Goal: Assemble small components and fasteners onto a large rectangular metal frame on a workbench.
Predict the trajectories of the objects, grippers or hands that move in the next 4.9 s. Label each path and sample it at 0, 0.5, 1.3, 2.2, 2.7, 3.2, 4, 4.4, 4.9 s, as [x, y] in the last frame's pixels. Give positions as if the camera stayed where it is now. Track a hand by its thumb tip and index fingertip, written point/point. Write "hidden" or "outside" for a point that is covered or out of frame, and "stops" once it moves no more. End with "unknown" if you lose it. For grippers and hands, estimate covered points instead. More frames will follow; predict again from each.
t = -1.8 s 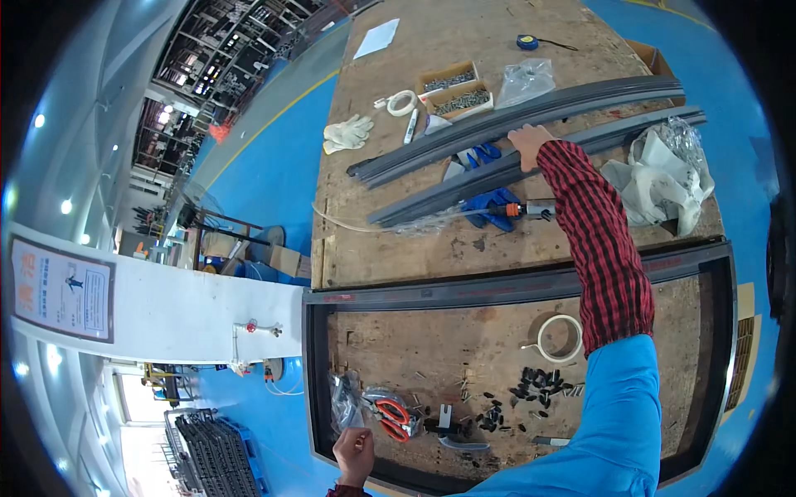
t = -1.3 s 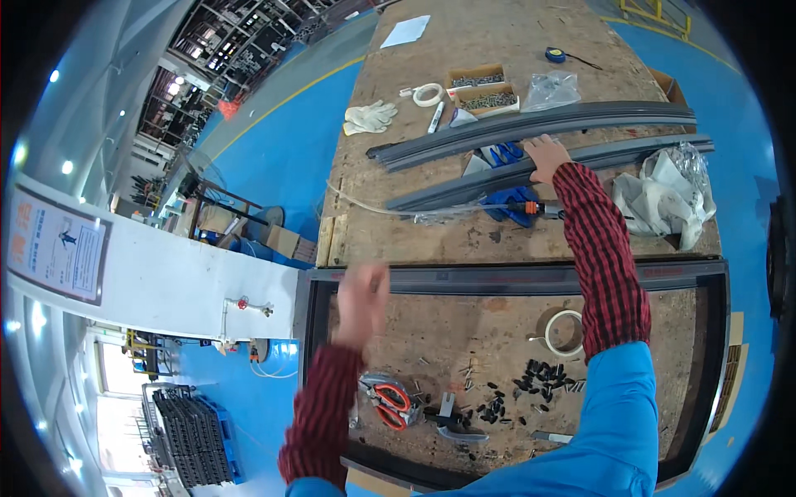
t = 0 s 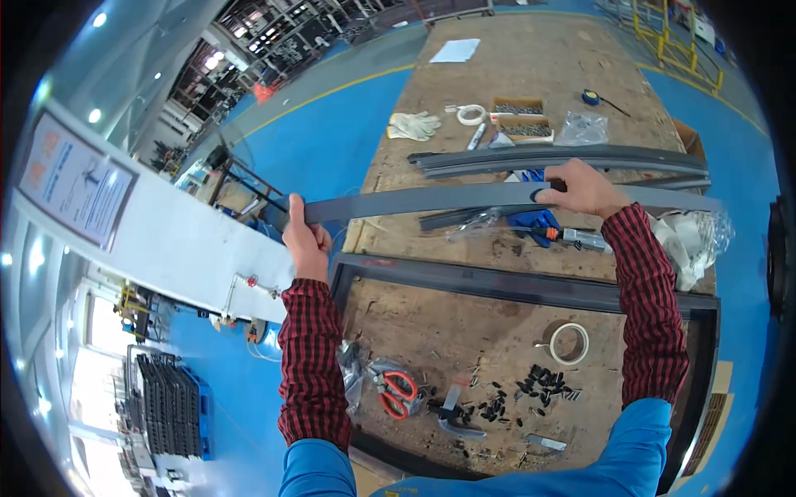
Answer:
long gray metal strip with slot: [522, 194] [442, 345] [459, 460] [462, 469] [473, 471] [494, 473] [519, 489] [506, 476] [458, 461]
left hand: [298, 200]/[307, 218] [295, 330]/[270, 320] [400, 443]/[392, 431] [393, 457]/[381, 433] [388, 450]/[379, 430] [445, 469]/[435, 451] [441, 472]/[427, 449] [460, 476]/[450, 459] [389, 444]/[378, 424]
right hand: [549, 204]/[549, 180] [534, 347]/[540, 321] [506, 473]/[528, 469] [488, 481]/[509, 465] [529, 491]/[553, 477] [529, 485]/[557, 472] outside/[621, 488] outside/[618, 485] [483, 476]/[502, 465]

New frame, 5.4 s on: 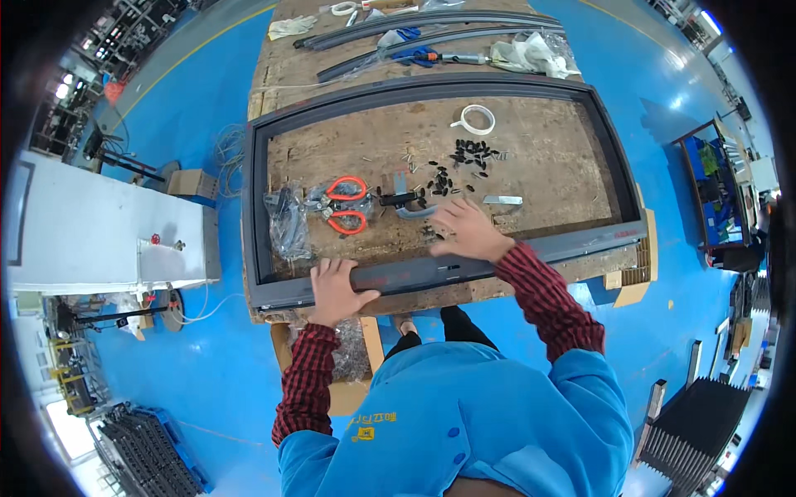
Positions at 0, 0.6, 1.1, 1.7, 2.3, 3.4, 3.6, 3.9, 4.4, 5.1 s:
long gray metal strip with slot: [442, 270] [519, 280] stops
gray window handle with black base and metal fork: [402, 200] [413, 206] [465, 196] [469, 240] [437, 278] [420, 300] [419, 302] [414, 294] [411, 305] [418, 298]
left hand: [373, 288]/[353, 266] [401, 209]/[398, 201] [450, 202]/[444, 184] [452, 223]/[463, 219] [437, 249]/[454, 254] [438, 275]/[442, 282] [434, 271]/[439, 282] [431, 263]/[435, 280] [429, 270]/[429, 284] [418, 300]/[430, 288]
right hand: [436, 252]/[438, 224] [441, 220]/[434, 210] [484, 202]/[489, 177] [461, 261]/[478, 249] [452, 287]/[458, 286] [432, 299]/[434, 299] [432, 296]/[430, 299] [438, 288]/[437, 293] [426, 296]/[431, 293] [434, 306]/[440, 297]

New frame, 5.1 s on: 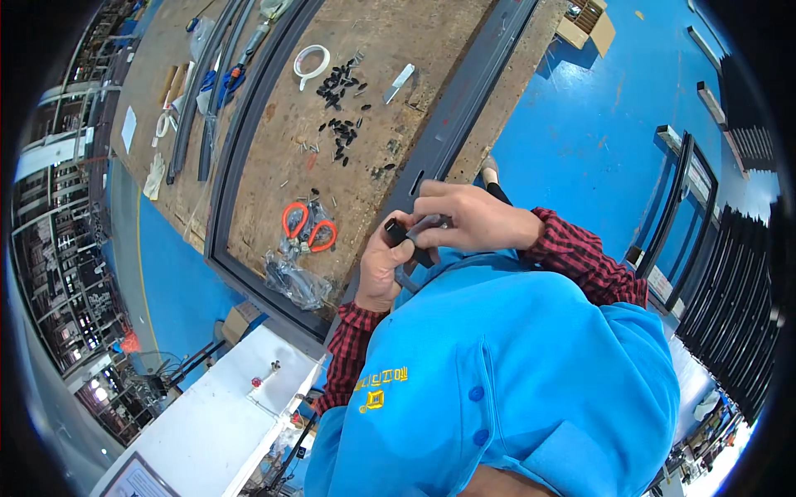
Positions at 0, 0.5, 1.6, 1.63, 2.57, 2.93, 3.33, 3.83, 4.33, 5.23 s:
gray window handle with black base and metal fork: [407, 242] [426, 240] [421, 204] [421, 205] [420, 214] [420, 212] [417, 222] [433, 189] [433, 196] [416, 193]
left hand: [408, 245]/[411, 222] [427, 254]/[444, 230] [406, 194]/[421, 180] [404, 191]/[420, 179] [413, 201]/[418, 189] [419, 204]/[426, 198] [399, 199]/[415, 203] [409, 189]/[417, 190] [415, 182]/[418, 185] [409, 190]/[420, 167]
right hand: [424, 235]/[422, 222] [415, 216]/[411, 216] [442, 188]/[433, 182] [437, 195]/[430, 190] [427, 197]/[432, 203] [431, 203]/[437, 206] [434, 221]/[437, 215] [442, 207]/[450, 197] [438, 201]/[450, 203] [432, 206]/[440, 202]

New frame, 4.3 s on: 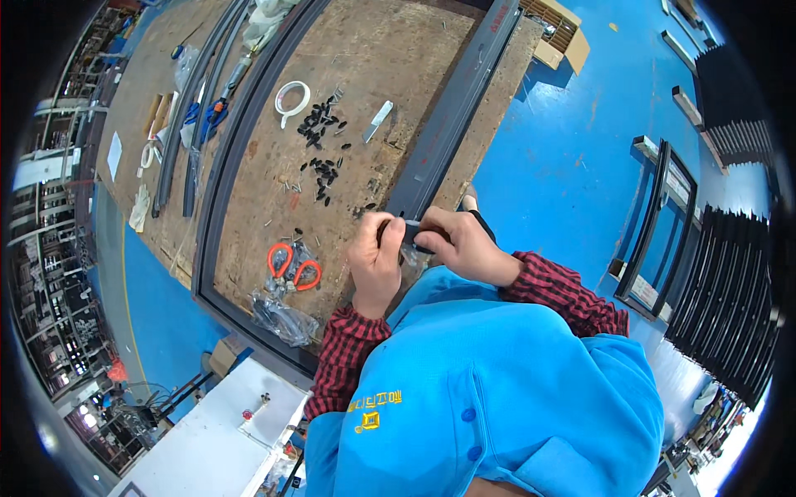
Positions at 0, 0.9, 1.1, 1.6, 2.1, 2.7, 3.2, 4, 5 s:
gray window handle with black base and metal fork: [414, 236] [398, 234] [401, 233] [405, 240] [398, 250] [392, 250] [407, 241] [389, 237] [388, 220]
left hand: [397, 224]/[400, 226] [391, 232]/[401, 208] [397, 238]/[401, 216] [421, 253]/[414, 232] [415, 256]/[412, 236] [384, 273]/[408, 240] [402, 287]/[419, 230] [393, 248]/[397, 220] [381, 198]/[396, 206]
right hand: [419, 241]/[431, 242] [413, 246]/[421, 242] [414, 241]/[419, 238] [423, 242]/[426, 252] [411, 244]/[425, 256] [403, 259]/[387, 209] [402, 252]/[393, 208] [419, 245]/[410, 213] [411, 207]/[414, 222]

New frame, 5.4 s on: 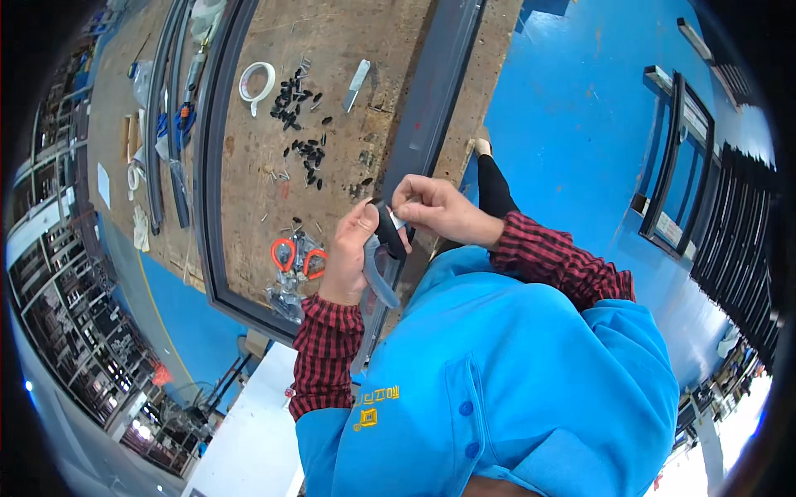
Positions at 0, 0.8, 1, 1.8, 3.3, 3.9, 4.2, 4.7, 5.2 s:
gray window handle with black base and metal fork: [387, 232] [379, 217] [382, 213] [389, 202] [397, 201] [401, 200] [398, 195] [400, 214] [400, 214]
left hand: [373, 209]/[390, 216] [380, 196]/[384, 202] [380, 193]/[385, 197] [381, 190]/[383, 186] [393, 190]/[391, 192] [399, 188]/[398, 188] [401, 180]/[397, 182] [303, 210]/[304, 208] [287, 231]/[291, 233]
right hand: [400, 216]/[404, 219] [432, 235]/[438, 235] [417, 235]/[423, 235] [397, 198]/[403, 220] [410, 196]/[414, 214] [416, 193]/[422, 212] [417, 180]/[425, 203] [252, 37]/[244, 34] [215, 66]/[203, 75]

